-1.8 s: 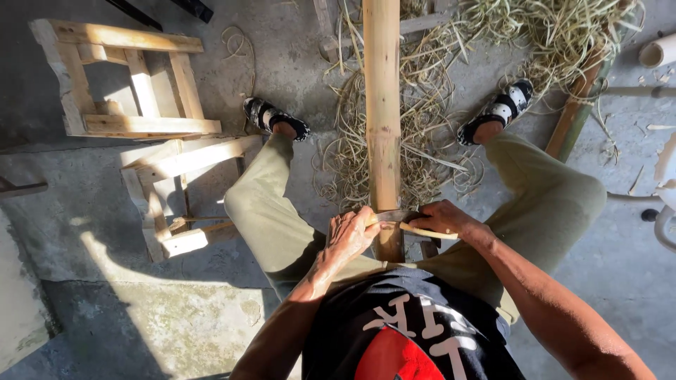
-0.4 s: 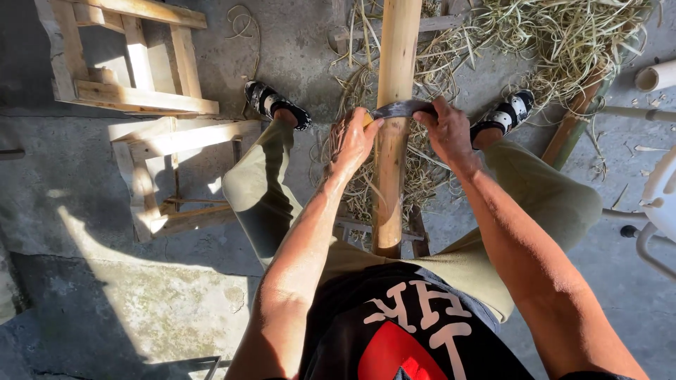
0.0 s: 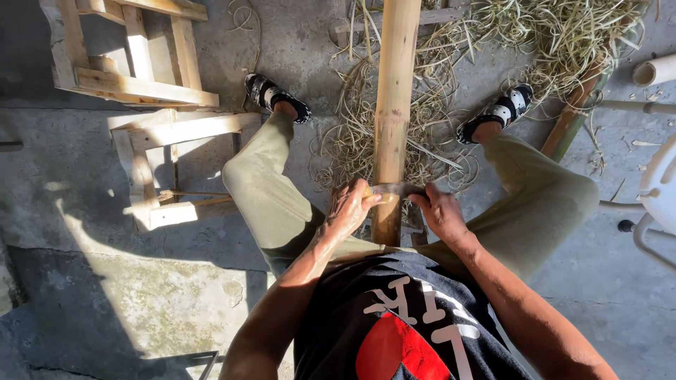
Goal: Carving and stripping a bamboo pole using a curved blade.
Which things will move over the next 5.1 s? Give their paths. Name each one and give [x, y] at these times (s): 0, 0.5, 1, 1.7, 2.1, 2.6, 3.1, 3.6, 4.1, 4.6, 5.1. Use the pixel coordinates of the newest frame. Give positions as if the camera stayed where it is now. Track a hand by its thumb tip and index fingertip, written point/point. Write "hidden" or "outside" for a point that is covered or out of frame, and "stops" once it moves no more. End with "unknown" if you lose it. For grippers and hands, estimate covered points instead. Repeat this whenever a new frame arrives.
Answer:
curved blade with yellow handle: [393, 190] [378, 178] [263, 141] [279, 112] [391, 112] [404, 90] [393, 175] [407, 98] [392, 197] [408, 103] [393, 208]
long pale bamboo pole: [394, 111] [394, 111] [394, 105] [392, 73] [397, 97] stops
left hand: [374, 193]/[366, 197] [347, 198]/[339, 204] [252, 194]/[255, 198] [266, 164]/[267, 173] [359, 125]/[347, 133] [390, 100]/[373, 103] [383, 175]/[370, 183] [395, 104]/[377, 108] [382, 194]/[368, 195] [397, 110]/[379, 111] [382, 202]/[370, 204]
right hand: [413, 193]/[429, 195] [421, 196]/[413, 190] [367, 167]/[398, 160] [374, 160]/[374, 151] [458, 114]/[464, 107] [414, 97]/[423, 101] [411, 172]/[422, 172] [415, 103]/[428, 103] [407, 199]/[418, 203] [417, 109]/[430, 110] [410, 212]/[412, 214]

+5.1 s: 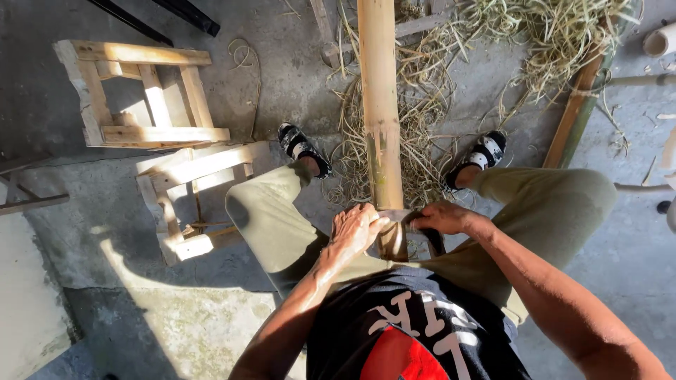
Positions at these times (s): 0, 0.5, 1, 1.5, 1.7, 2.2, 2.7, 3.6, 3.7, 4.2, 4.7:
curved blade with yellow handle: [395, 215] [391, 113] [392, 201] [384, 99] [386, 133] [383, 110] [385, 145] [388, 121] [388, 137] [389, 134] [387, 130]
left hand: [381, 212]/[370, 216] [374, 122]/[358, 131] [374, 201]/[363, 208] [373, 108]/[359, 116] [371, 146]/[358, 151] [370, 122]/[359, 133] [371, 155]/[366, 157] [373, 130]/[363, 136] [371, 148]/[365, 153] [375, 143]/[366, 150] [375, 137]/[363, 142]
right hand: [414, 217]/[417, 218] [403, 115]/[420, 115] [412, 204]/[413, 203] [400, 106]/[421, 106] [403, 139]/[422, 142] [401, 116]/[419, 119] [401, 149]/[418, 152] [404, 126]/[423, 126] [404, 145]/[423, 146] [407, 145]/[419, 147] [405, 138]/[425, 139]

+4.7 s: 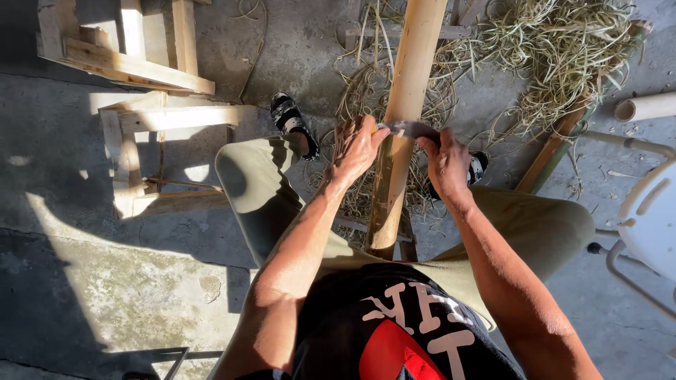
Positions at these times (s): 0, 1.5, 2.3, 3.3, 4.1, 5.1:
curved blade with yellow handle: [400, 128] [381, 180] [377, 207] [235, 108] [233, 74] [230, 78]
long pale bamboo pole: [404, 109] [404, 109] [404, 109] [399, 113] [405, 84] [418, 70]
left hand: [384, 131]/[370, 135] [368, 180]/[360, 180] [365, 203]/[358, 203] [253, 153]/[233, 160] [252, 123]/[232, 127] [249, 126]/[227, 129]
right hand: [420, 139]/[437, 144] [403, 191]/[421, 196] [401, 217]/[418, 221] [394, 236]/[392, 237] [367, 161]/[392, 142] [388, 156]/[411, 137]

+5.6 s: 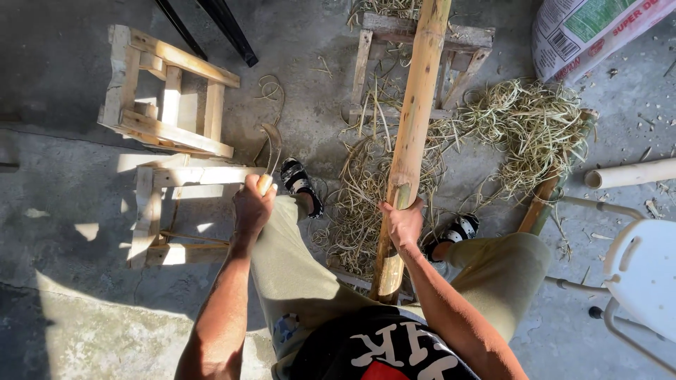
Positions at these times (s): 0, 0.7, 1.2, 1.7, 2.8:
curved blade with yellow handle: [275, 151] [266, 152] [260, 154] stops
right hand: [381, 203]/[410, 199] [393, 206]/[402, 198] [422, 198]/[403, 188] [417, 195]/[411, 188] [405, 200]/[407, 190]

